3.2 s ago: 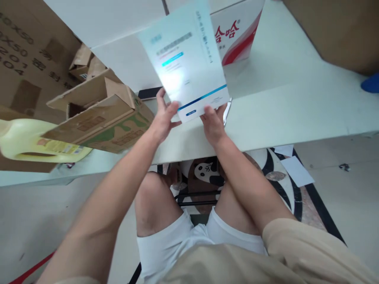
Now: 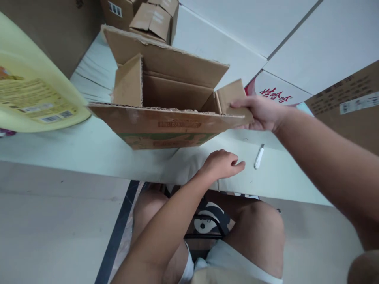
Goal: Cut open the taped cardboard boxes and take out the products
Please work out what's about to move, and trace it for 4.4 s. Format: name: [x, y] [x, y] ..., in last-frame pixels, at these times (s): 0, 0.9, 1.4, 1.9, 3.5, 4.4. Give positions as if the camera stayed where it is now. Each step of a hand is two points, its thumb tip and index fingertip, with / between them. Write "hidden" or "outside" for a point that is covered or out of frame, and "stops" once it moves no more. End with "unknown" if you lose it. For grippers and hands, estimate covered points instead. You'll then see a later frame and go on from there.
cardboard box with green print: [169, 99] [288, 126] [333, 136] [316, 112] hidden [296, 116]
white utility knife: [259, 157] [259, 157] [259, 157] [259, 157] [151, 46] [264, 161]
small cardboard box with two tape strips: [152, 22] [152, 22] [152, 22] [152, 22] [145, 43] [206, 121]
left hand: [244, 164]/[230, 170] [247, 173]/[236, 176] [248, 169]/[238, 171] [246, 164]/[236, 168] [225, 147]/[210, 152] [181, 105]/[174, 97]

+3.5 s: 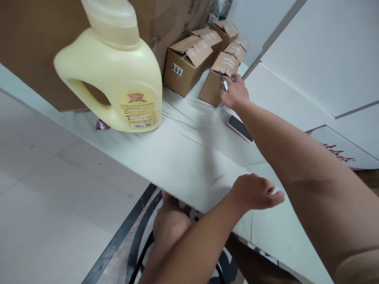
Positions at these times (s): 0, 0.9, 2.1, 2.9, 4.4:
white utility knife: [224, 83] [319, 228] [323, 217] outside outside
small cardboard box with two tape strips: [218, 79] [270, 164] [296, 200] [326, 228] [346, 245]
left hand: [281, 197]/[262, 196] [253, 145]/[242, 133] [285, 192]/[275, 162] [312, 225]/[299, 193] [336, 247]/[316, 207]
right hand: [220, 91]/[221, 81] [300, 211]/[295, 202] [311, 212]/[304, 210] outside outside

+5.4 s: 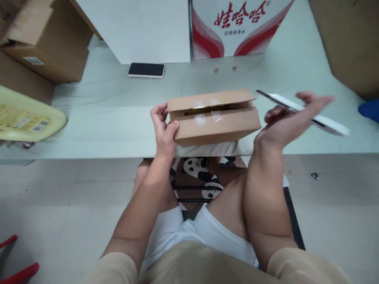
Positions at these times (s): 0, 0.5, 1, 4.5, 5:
white utility knife: [305, 114] [244, 112] hidden [227, 116] [227, 116]
small cardboard box with two tape strips: [213, 118] [187, 122] [187, 124] [164, 119] [141, 96]
left hand: [178, 126]/[167, 107] [155, 143]/[161, 148] [154, 150]/[173, 144] unknown
right hand: [326, 101]/[291, 98] [236, 107]/[240, 98] [236, 101]/[233, 106] [176, 152]/[180, 116] [165, 125]/[169, 108]

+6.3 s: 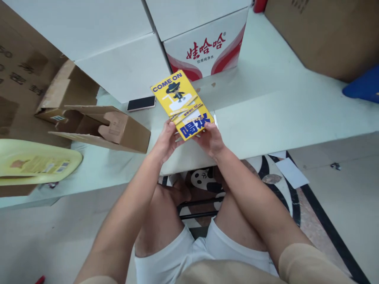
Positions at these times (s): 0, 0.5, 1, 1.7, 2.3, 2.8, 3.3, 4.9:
small cardboard box with two tape strips: [107, 129] [107, 129] [107, 129] [107, 129] [107, 129] [107, 129] [107, 129] [211, 67]
yellow WATER product box: [182, 105] [163, 77] [172, 80] [246, 85] [246, 57] [246, 51] [225, 56] [225, 56]
left hand: [171, 117]/[175, 119] [152, 105]/[157, 86] [156, 109]/[161, 92] [186, 137]/[187, 140] [196, 143]/[191, 149] [197, 143]/[193, 150] [187, 147]/[188, 151] [189, 151]/[186, 156]
right hand: [205, 121]/[203, 116] [191, 112]/[189, 99] [179, 112]/[188, 101] [256, 85]/[262, 91] [257, 65]/[258, 68] [247, 76]/[250, 72] [223, 95]/[227, 90] [260, 91]/[276, 75]

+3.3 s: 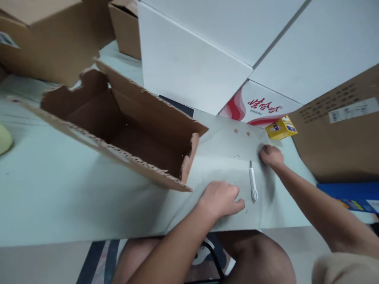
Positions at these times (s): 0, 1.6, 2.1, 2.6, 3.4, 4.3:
white utility knife: [253, 182] [253, 182] [253, 182] [253, 182] [253, 182] [178, 123]
small cardboard box with two tape strips: [124, 126] [337, 155] [318, 143] [308, 136] [294, 116] hidden
left hand: [241, 201]/[232, 202] [244, 208]/[234, 211] [242, 204]/[233, 207] [241, 203]/[232, 204] [242, 200]/[230, 204] [210, 199]/[204, 198]
right hand: [262, 150]/[262, 147] [352, 193]/[366, 188] unknown

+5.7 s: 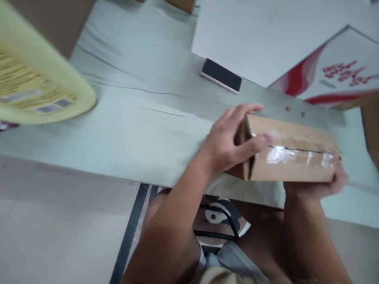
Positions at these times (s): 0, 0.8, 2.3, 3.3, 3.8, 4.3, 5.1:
white utility knife: hidden [369, 201] hidden outside hidden hidden hidden
narrow taped cardboard box: [287, 150] [236, 137] [271, 160] [276, 161] [266, 162] [278, 164] [274, 161]
left hand: [268, 137]/[266, 114] [298, 168]/[279, 134] [319, 181]/[302, 149] [321, 183]/[301, 149] [309, 180]/[300, 148] [322, 197]/[311, 155] [306, 178]/[293, 139]

